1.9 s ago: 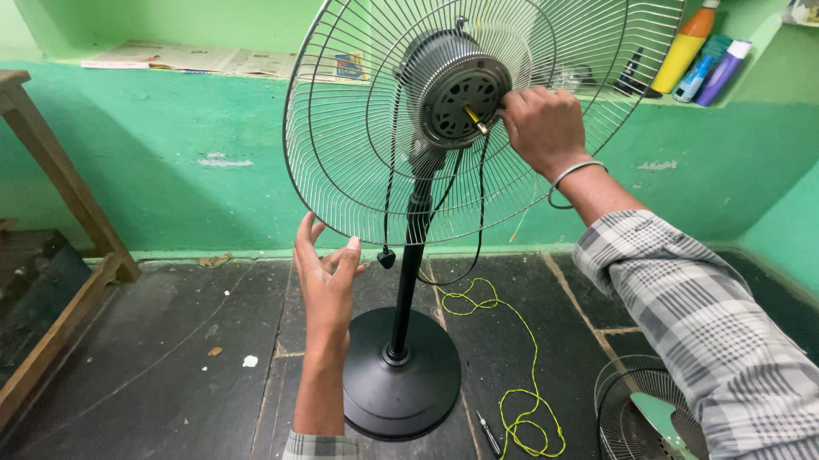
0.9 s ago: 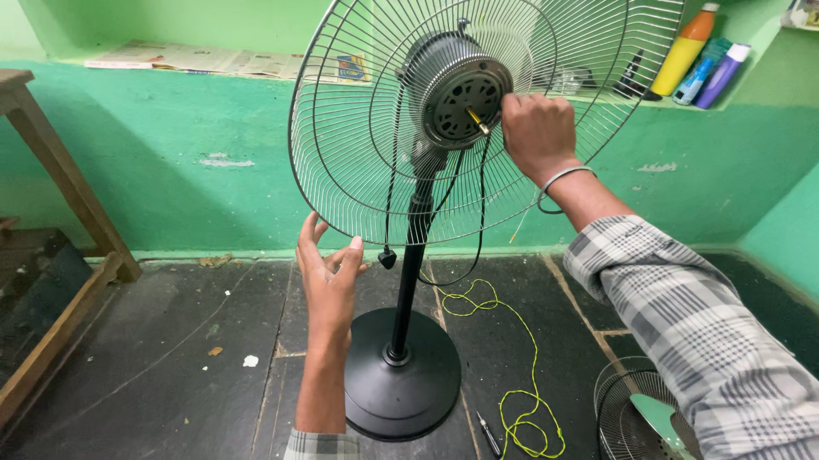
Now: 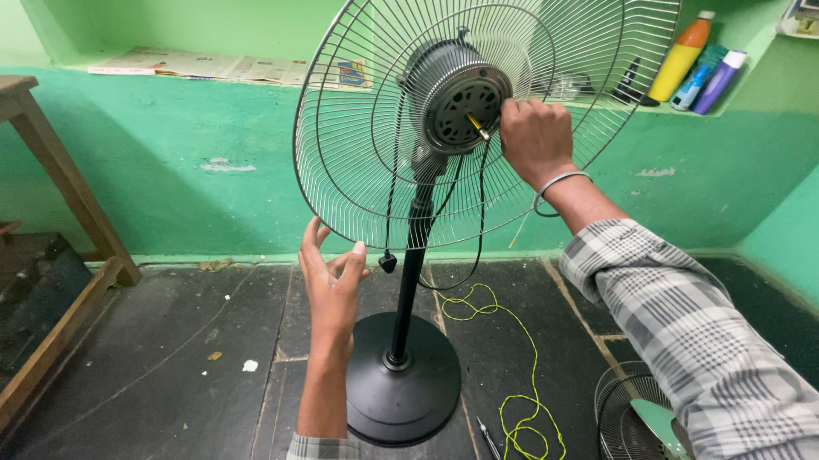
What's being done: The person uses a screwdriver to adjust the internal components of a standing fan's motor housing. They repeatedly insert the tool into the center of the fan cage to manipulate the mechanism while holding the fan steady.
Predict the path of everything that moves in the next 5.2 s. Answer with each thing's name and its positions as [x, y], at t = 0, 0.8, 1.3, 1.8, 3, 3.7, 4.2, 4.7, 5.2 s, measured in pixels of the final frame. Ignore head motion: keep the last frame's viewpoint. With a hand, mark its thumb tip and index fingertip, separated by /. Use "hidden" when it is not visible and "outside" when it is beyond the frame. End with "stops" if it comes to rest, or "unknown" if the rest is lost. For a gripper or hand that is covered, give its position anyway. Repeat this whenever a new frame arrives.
small metal screw: hidden hidden hidden hidden hidden [433, 342] [473, 337] [474, 347] [479, 347]
left hand: [361, 245]/[316, 218] [359, 243]/[313, 220] [363, 245]/[319, 220] [371, 287]/[367, 284] [424, 331]/[426, 332] [432, 332]/[418, 316] [471, 342]/[470, 342] [468, 348]/[468, 351] [473, 346]/[470, 351]
right hand: [509, 119]/[513, 120] [503, 124]/[513, 119] [507, 137]/[519, 147] [471, 376]/[473, 383] outside [432, 350]/[434, 331] [476, 349]/[475, 323] [483, 355]/[479, 339] [486, 353]/[490, 344]

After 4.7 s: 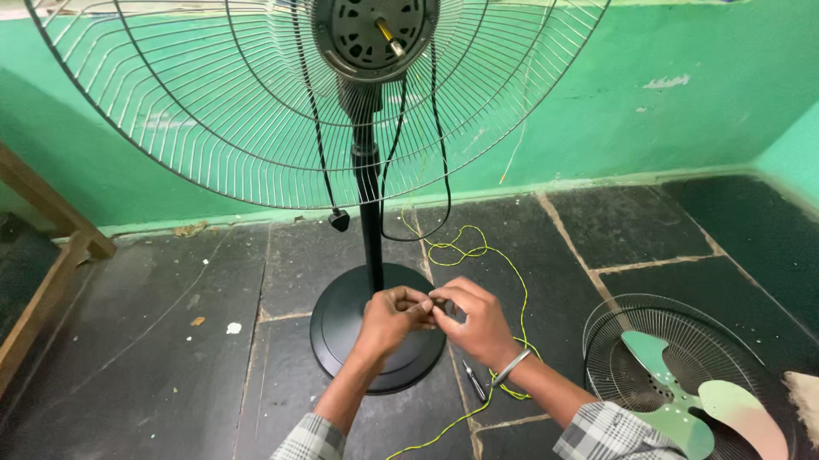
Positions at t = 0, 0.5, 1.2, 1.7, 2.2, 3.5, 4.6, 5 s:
small metal screw: [431, 302] [437, 301] [439, 299] [431, 287] [395, 135] [381, 79] [380, 77] [389, 73]
left hand: [428, 301]/[429, 304] [433, 299]/[431, 304] [433, 300]/[433, 304] [428, 283]/[428, 286] [285, 243]/[204, 225] [300, 240]/[218, 206] [297, 240]/[225, 206] [299, 238]/[226, 206]
right hand: [439, 311]/[434, 294] [441, 309]/[445, 298] [444, 306]/[443, 300] [435, 293]/[437, 284] [396, 141]/[403, 135] [381, 85]/[392, 87] [376, 79]/[386, 85] [386, 74]/[383, 96]

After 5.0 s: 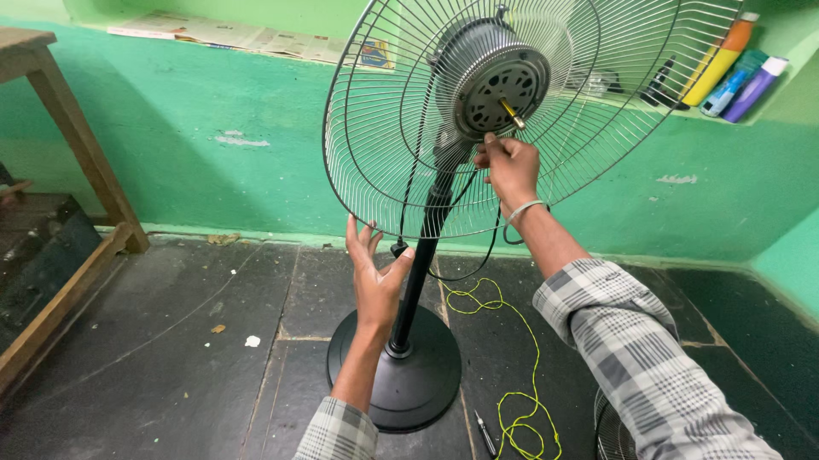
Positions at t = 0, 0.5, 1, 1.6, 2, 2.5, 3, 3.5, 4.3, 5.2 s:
right hand: [487, 136]/[478, 151] [489, 134]/[483, 149] [480, 137]/[479, 157] [483, 134]/[481, 159] [479, 141]/[493, 154] [485, 144]/[498, 145] [485, 139]/[495, 154] [483, 142]/[498, 140] [488, 139]/[499, 146] [483, 142]/[500, 149]

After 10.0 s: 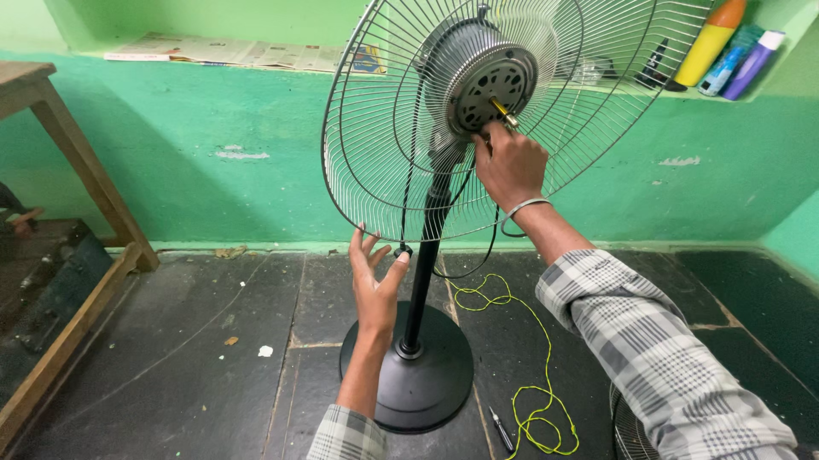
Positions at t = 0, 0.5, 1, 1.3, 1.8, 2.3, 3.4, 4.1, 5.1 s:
small metal screw: [480, 133] [481, 133] [481, 133] [482, 133] [482, 131] [483, 134] [457, 133] [457, 133] hidden
left hand: [406, 257]/[358, 226] [405, 258]/[359, 226] [406, 256]/[359, 226] [406, 256]/[360, 225] [406, 256]/[362, 225] [408, 258]/[363, 226] [433, 287]/[431, 290] [440, 290]/[438, 294] [440, 294]/[436, 316]
right hand: [475, 139]/[487, 141] [477, 141]/[487, 136] [476, 142]/[489, 139] [478, 140]/[486, 136] [478, 135]/[488, 141] [480, 139]/[491, 145] [543, 327]/[548, 326] [533, 329]/[540, 327] [508, 391]/[515, 395]

